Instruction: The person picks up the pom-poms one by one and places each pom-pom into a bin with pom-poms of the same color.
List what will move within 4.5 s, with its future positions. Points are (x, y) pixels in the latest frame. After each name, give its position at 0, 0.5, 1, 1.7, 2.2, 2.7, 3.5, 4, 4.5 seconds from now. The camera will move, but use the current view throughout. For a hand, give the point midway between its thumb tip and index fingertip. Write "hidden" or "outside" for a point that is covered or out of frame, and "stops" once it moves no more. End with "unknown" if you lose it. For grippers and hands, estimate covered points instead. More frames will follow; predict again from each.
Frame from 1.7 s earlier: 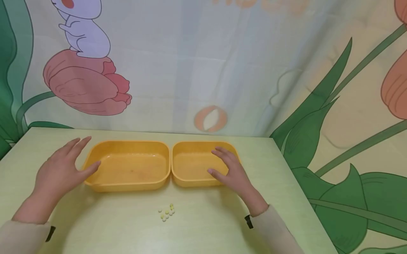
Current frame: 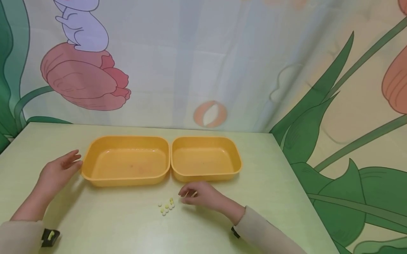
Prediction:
white pom-pom: (173, 205) (173, 205) (173, 205) (174, 205) (176, 204) (173, 204) (173, 204) (175, 202) (178, 193)
right hand: (183, 193) (178, 199) (176, 200) (177, 200) (179, 199) (177, 198) (177, 199) (177, 198) (181, 189)

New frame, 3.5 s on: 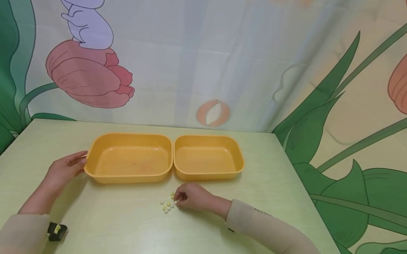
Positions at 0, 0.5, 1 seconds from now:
white pom-pom: (176, 202) (177, 201) (180, 191)
right hand: (179, 197) (180, 196) (183, 187)

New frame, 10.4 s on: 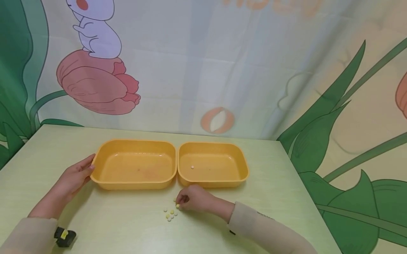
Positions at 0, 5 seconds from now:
yellow pom-pom: (178, 206) (132, 157)
right hand: (181, 200) (138, 156)

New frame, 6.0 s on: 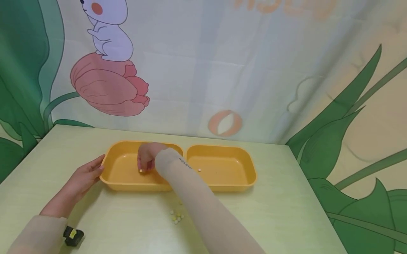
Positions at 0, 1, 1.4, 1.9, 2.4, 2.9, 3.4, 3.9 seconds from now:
right hand: (147, 168) (150, 168) (150, 159) (147, 147) (151, 143) (159, 147) (172, 157) (180, 171)

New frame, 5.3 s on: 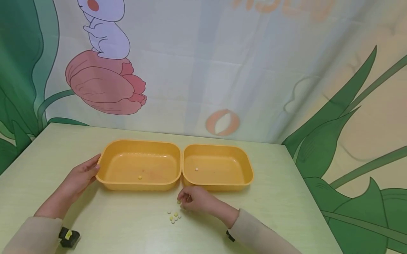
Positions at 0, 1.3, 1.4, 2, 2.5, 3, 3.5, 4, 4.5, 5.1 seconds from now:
yellow pom-pom: (179, 202) (179, 204) (179, 204) (181, 202) (179, 182) (173, 162) (158, 149) (146, 148) (134, 147) (129, 152)
right hand: (182, 198) (182, 200) (182, 200) (184, 196) (182, 180) (176, 161) (163, 149) (153, 148) (141, 146) (137, 150)

